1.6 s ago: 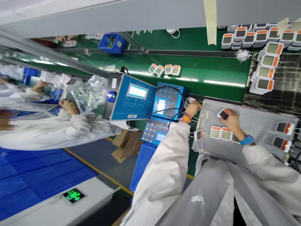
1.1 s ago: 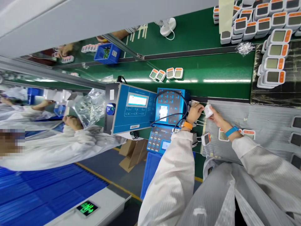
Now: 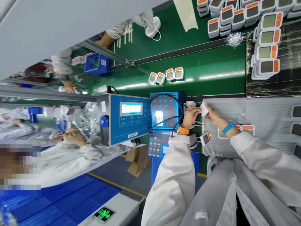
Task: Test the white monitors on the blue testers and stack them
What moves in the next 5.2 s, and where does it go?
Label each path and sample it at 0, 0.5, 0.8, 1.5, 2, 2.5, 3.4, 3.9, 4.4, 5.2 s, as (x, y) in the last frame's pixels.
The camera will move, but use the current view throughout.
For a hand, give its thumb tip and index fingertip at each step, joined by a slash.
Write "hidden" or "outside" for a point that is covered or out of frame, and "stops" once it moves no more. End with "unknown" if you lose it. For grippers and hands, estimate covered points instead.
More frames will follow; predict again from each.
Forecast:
white monitor with orange buttons: (221, 133) (222, 132) (222, 131) (223, 130) (208, 122) (207, 122) (206, 122) stops
left hand: (199, 111)/(201, 113) (199, 111)/(200, 114) (200, 114)/(199, 106) (199, 124)/(201, 125) (200, 119)/(202, 120) (201, 119)/(202, 121) (202, 125)/(202, 126) (201, 124)/(202, 126) (202, 127)/(200, 120) (198, 139)/(200, 139)

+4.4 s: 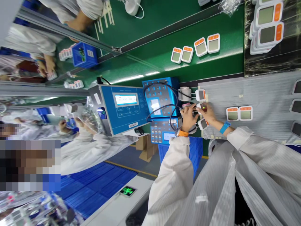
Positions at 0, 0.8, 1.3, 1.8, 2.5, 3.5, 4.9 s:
white monitor with orange buttons: (203, 124) (203, 125) (299, 56) hidden hidden hidden hidden
white monitor with orange buttons: (176, 55) (176, 55) (176, 55) (176, 55) (199, 44) (218, 95) (207, 121)
white monitor with orange buttons: (187, 55) (187, 55) (187, 55) (187, 55) (210, 39) (231, 92) (231, 92)
white monitor with orange buttons: (201, 47) (201, 47) (201, 47) (201, 47) (222, 70) (245, 97) (244, 98)
left hand: (199, 112)/(197, 106) (196, 125)/(199, 125) (199, 124)/(198, 119) (199, 124)/(198, 121) (204, 55)/(194, 48) (203, 118)/(202, 115) (199, 123)/(201, 123)
right hand: (196, 107)/(200, 103) (206, 130)/(204, 120) (299, 60)/outside unknown

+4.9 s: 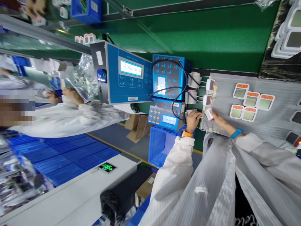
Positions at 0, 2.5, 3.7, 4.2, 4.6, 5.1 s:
white monitor with orange buttons: (296, 117) (296, 117) (296, 117) (296, 117) outside (291, 98)
left hand: (200, 114)/(202, 115) (199, 115)/(202, 116) (225, 122)/(217, 117) (289, 104)/outside (299, 105)/outside (293, 106)/(292, 91)
right hand: (208, 111)/(206, 113) (201, 112)/(203, 109) outside outside outside outside

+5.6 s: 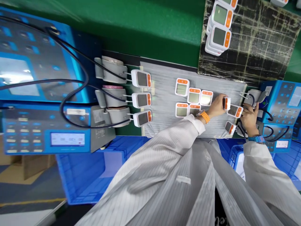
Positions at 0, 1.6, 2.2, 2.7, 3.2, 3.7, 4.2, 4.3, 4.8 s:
white monitor with orange buttons: (227, 104) outside stops
white monitor with orange buttons: (206, 98) (206, 98) (206, 98) (206, 98) (222, 101) (232, 99) stops
left hand: (226, 108)/(228, 98) (203, 118)/(207, 114) (229, 131)/(233, 122) (222, 118)/(218, 107) (219, 107)/(224, 93) (229, 105)/(229, 92) stops
right hand: (240, 113)/(237, 115) (269, 53)/(270, 46) (237, 133)/(234, 123) (247, 117)/(245, 109) (238, 97)/(235, 98) (236, 97)/(232, 98) (236, 97)/(232, 97) (236, 97)/(232, 98) (236, 101)/(232, 103)

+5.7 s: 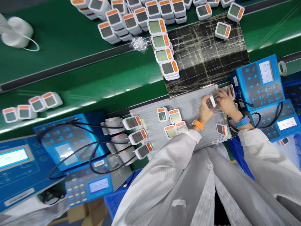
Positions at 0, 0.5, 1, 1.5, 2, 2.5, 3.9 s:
white monitor with orange buttons: (175, 116) (175, 113) (190, 112) (207, 115) (212, 116) (212, 116) (216, 115)
left hand: (216, 106)/(209, 95) (184, 114)/(175, 108) (193, 114)/(187, 103) (209, 120)/(207, 108) (212, 119)/(211, 112) (214, 118)/(213, 110) (171, 117)/(156, 112)
right hand: (217, 100)/(213, 102) (214, 97)/(219, 99) (196, 112)/(198, 109) (217, 114)/(216, 111) (216, 110)/(215, 113) (217, 113)/(215, 114) (225, 126)/(230, 123)

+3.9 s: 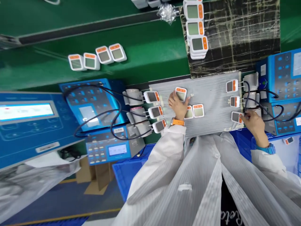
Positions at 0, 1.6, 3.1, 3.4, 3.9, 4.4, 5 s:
white monitor with orange buttons: (237, 117) (243, 54) (262, 17) stops
white monitor with orange buttons: (181, 94) (181, 89) (232, 118) (233, 118) (234, 117) (234, 118) (237, 117)
left hand: (188, 98)/(174, 91) (186, 91)/(174, 86) (230, 123)/(233, 114) (230, 123)/(234, 114) (233, 123)/(236, 114) (232, 123)/(236, 114) (229, 118)/(232, 112)
right hand: (240, 114)/(244, 113) (247, 47)/(246, 54) (237, 114)/(233, 114) (237, 114)/(233, 114) (237, 115)/(233, 115) (236, 118)/(233, 119) (241, 108)/(236, 105)

